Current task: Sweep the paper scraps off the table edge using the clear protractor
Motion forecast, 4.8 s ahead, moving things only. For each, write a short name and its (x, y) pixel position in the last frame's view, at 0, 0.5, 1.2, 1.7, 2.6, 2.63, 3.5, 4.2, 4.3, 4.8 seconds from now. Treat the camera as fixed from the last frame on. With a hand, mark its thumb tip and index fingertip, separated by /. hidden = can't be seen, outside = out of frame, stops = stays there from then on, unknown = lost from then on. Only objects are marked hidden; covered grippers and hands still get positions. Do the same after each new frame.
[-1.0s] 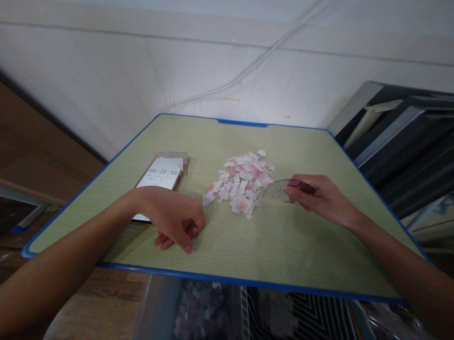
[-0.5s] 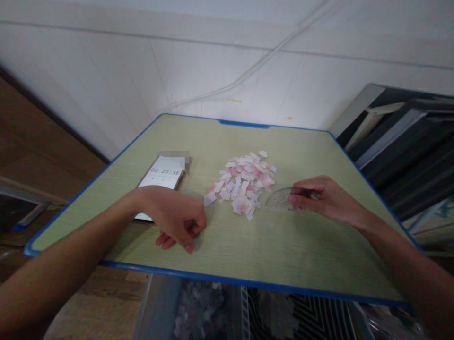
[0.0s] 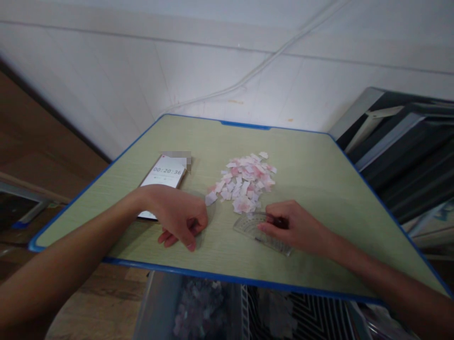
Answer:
clear plastic protractor: (261, 231) (277, 237) (261, 243) (293, 225) (292, 227) (292, 227) (289, 220) (286, 222) (288, 223) (297, 228)
small white square paper scrap: hidden hidden (250, 215) (263, 231) (272, 255) stops
right hand: (257, 224)/(280, 231) (271, 230)/(291, 232) (258, 236)/(281, 241) (281, 218)/(309, 221) (281, 219)/(309, 223) (282, 219)/(309, 223) (278, 211)/(306, 218) (277, 215)/(303, 220) (277, 216)/(304, 221) (285, 222)/(314, 226)

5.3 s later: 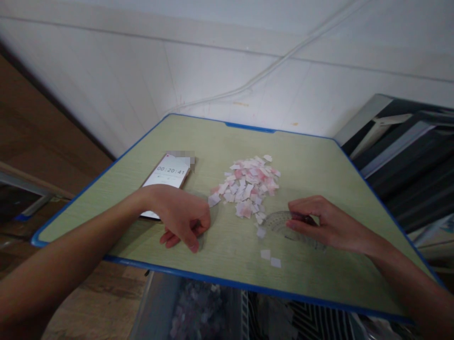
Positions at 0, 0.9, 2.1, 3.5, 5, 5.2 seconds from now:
clear plastic protractor: (293, 230) (295, 236) (293, 248) (302, 230) (307, 240) (305, 234)
small white square paper scrap: (276, 263) (276, 263) (279, 269) (281, 292) stops
right hand: (284, 224)/(309, 231) (282, 231)/(309, 238) (285, 243)/(311, 248) (289, 222)/(319, 228) (293, 233)/(324, 234) (293, 227)/(324, 231)

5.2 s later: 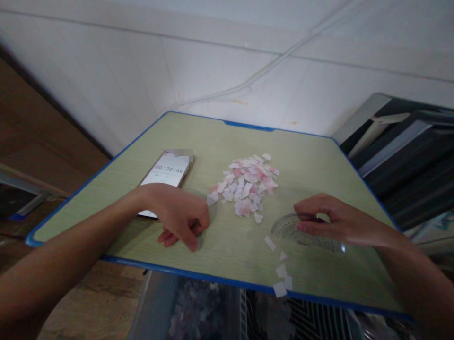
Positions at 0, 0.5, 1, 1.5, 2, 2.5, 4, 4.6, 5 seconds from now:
clear plastic protractor: (304, 232) (301, 217) (293, 231) (293, 229) (295, 219) (303, 222) (294, 259) (302, 273) (302, 276)
right hand: (292, 226)/(323, 229) (289, 209)/(320, 214) (282, 224)/(309, 230) (283, 220)/(313, 228) (286, 210)/(313, 217) (288, 215)/(320, 220) (291, 257)/(319, 255) (300, 272)/(333, 262) (300, 272)/(326, 265)

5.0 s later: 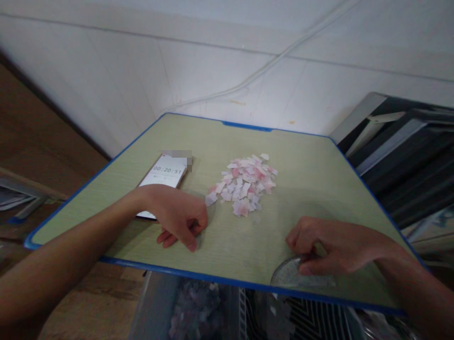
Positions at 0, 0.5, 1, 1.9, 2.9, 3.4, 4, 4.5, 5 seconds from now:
clear plastic protractor: (300, 274) (288, 233) (283, 203) (273, 210) (280, 212) (286, 213) (292, 213) (295, 215) (301, 218)
small clump of white paper scraps: hidden hidden hidden hidden (253, 206) (253, 216) (259, 214) (264, 217) (272, 223)
right hand: (298, 270)/(323, 262) (283, 230)/(305, 238) (287, 201)/(296, 213) (272, 207)/(281, 219) (278, 205)/(292, 216) (282, 208)/(296, 220) (286, 206)/(301, 219) (288, 211)/(307, 222) (293, 211)/(314, 222)

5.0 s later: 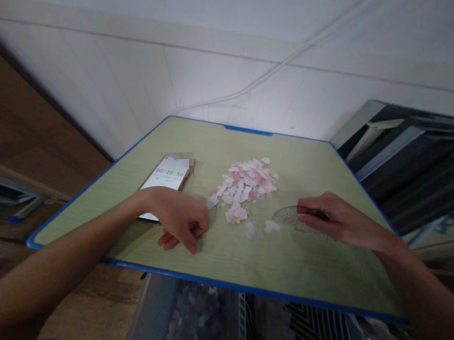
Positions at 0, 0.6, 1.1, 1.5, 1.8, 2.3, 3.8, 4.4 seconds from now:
clear plastic protractor: (302, 223) (307, 256) (309, 253) (300, 269) (309, 275) (293, 232) (298, 209) (301, 212)
small clump of white paper scraps: (272, 227) (286, 270) (281, 274) (278, 290) (283, 298) hidden hidden hidden
narrow white paper scrap: hidden hidden hidden hidden hidden hidden (255, 215) (270, 215)
right hand: (293, 216)/(314, 227) (304, 250)/(324, 257) (304, 251)/(329, 258) (301, 262)/(324, 268) (307, 271)/(331, 271) (287, 230)/(307, 240) (290, 202)/(305, 215) (294, 207)/(312, 218)

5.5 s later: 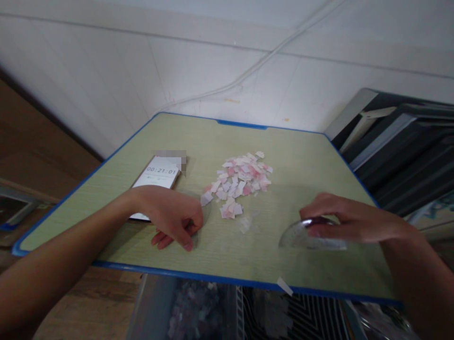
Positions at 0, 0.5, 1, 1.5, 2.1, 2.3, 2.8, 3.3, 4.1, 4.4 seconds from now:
clear plastic protractor: (309, 236) (303, 266) (296, 232) (269, 218) (262, 216) (265, 212) (262, 219) (262, 227) (270, 221) (267, 225)
right hand: (301, 234)/(325, 240) (299, 262)/(319, 265) (289, 227)/(310, 232) (266, 210)/(282, 220) (258, 208)/(274, 219) (259, 205)/(274, 215) (257, 211)/(276, 220) (256, 219)/(278, 226) (263, 212)/(283, 219) (261, 218)/(282, 226)

